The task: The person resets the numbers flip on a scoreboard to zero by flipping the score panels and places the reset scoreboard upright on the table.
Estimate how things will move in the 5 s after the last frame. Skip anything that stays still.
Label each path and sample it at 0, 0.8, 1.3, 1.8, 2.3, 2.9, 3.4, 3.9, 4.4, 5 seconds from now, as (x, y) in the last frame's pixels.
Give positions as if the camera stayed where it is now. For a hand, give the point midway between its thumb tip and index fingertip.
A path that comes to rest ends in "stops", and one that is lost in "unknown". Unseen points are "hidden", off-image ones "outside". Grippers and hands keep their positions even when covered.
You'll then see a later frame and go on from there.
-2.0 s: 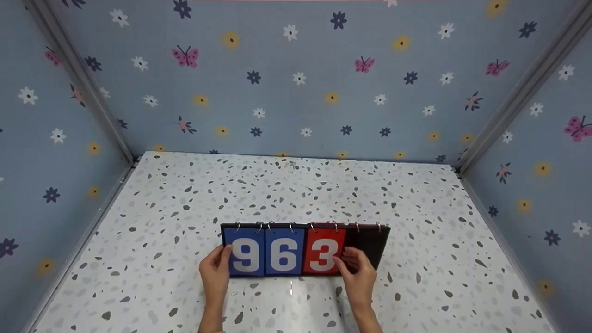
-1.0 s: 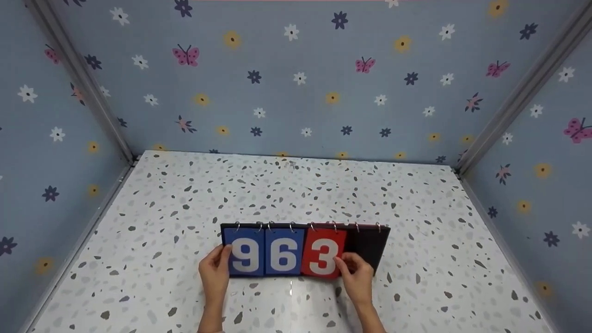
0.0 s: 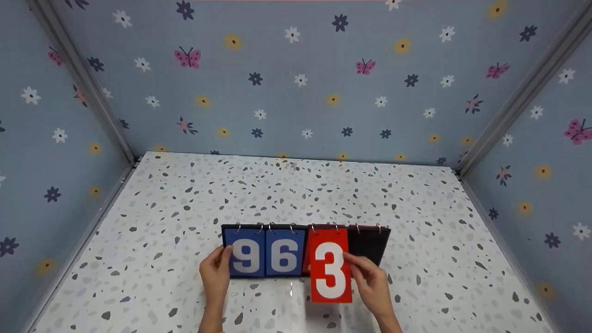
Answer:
red number card 3 (2 on reverse): (330, 265) (335, 241) (336, 202) (330, 196) hidden hidden hidden hidden hidden hidden
right hand: (339, 255) (343, 232) (342, 202) (340, 188) (344, 200) (346, 232) (336, 246) (331, 252) (331, 255) (335, 249)

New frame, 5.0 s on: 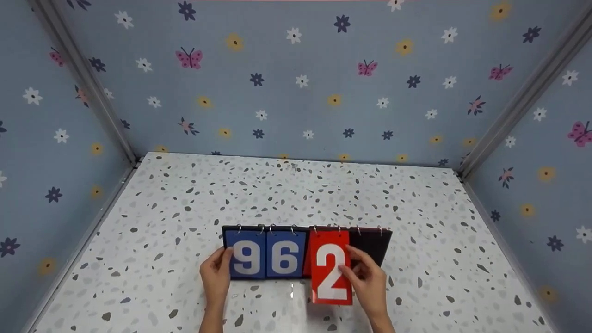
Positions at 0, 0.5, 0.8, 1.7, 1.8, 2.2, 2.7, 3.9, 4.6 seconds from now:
red number card 2 (1 on reverse): (330, 267) (334, 267) (337, 252) (334, 199) (333, 197) (330, 197) hidden hidden hidden
right hand: (336, 252) (343, 247) (345, 237) (340, 202) (339, 199) (338, 195) (343, 204) (338, 247) (331, 253)

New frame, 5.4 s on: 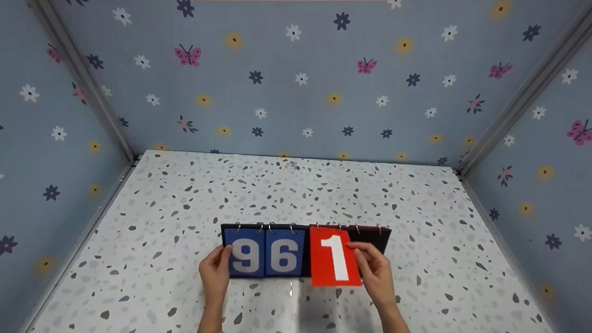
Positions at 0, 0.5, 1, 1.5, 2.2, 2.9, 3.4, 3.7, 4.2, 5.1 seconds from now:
red number card 1 (0 on reverse): (334, 257) (336, 224) (333, 196) (329, 196) hidden hidden hidden hidden hidden hidden
left hand: (224, 242) (224, 241) (224, 241) (224, 241) (224, 242) (218, 236) (246, 245) (262, 249) (269, 250) (266, 253)
right hand: (345, 242) (345, 219) (341, 199) (338, 192) (349, 211) (378, 234) (374, 243) (368, 242) stops

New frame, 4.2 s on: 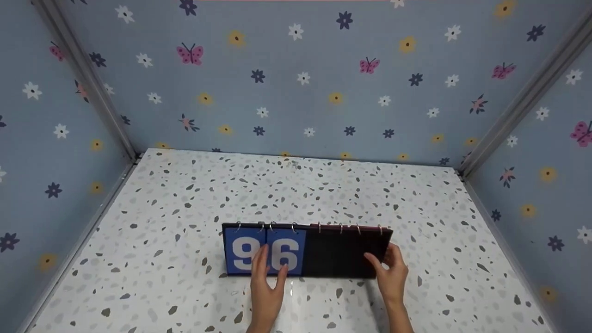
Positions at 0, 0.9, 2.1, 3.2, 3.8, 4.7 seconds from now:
blue number card 6 (5 on reverse): (286, 252) (288, 258) (288, 262) (285, 196) (286, 200) hidden
left hand: (270, 250) (267, 252) (262, 247) (264, 190) (267, 193) (266, 230)

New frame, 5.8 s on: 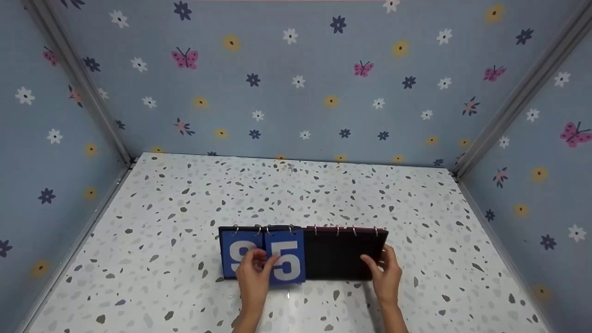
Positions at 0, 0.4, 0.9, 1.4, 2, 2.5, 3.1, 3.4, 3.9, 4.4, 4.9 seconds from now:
blue number card 5 (4 on reverse): (285, 258) (284, 259) (281, 267) (282, 263) (281, 216) (285, 197) hidden hidden hidden hidden hidden
left hand: (266, 250) (266, 251) (261, 251) (256, 245) (259, 217) (266, 196) (263, 199) (263, 209) (261, 232) (261, 248) (268, 252)

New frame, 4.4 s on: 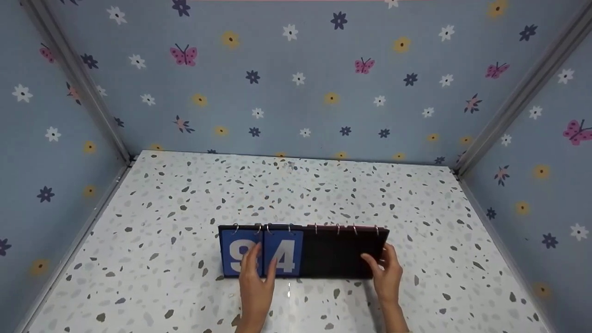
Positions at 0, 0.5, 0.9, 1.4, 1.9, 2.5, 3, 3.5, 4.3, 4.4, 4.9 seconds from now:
blue number card 4 (3 on reverse): (283, 253) (285, 253) (285, 258) (283, 260) (281, 268) (282, 256) (284, 217) (285, 198) hidden hidden hidden
left hand: (262, 246) (268, 250) (266, 252) (262, 251) (262, 254) (257, 244) (259, 215) (266, 195) (266, 195) (265, 195) (262, 218)

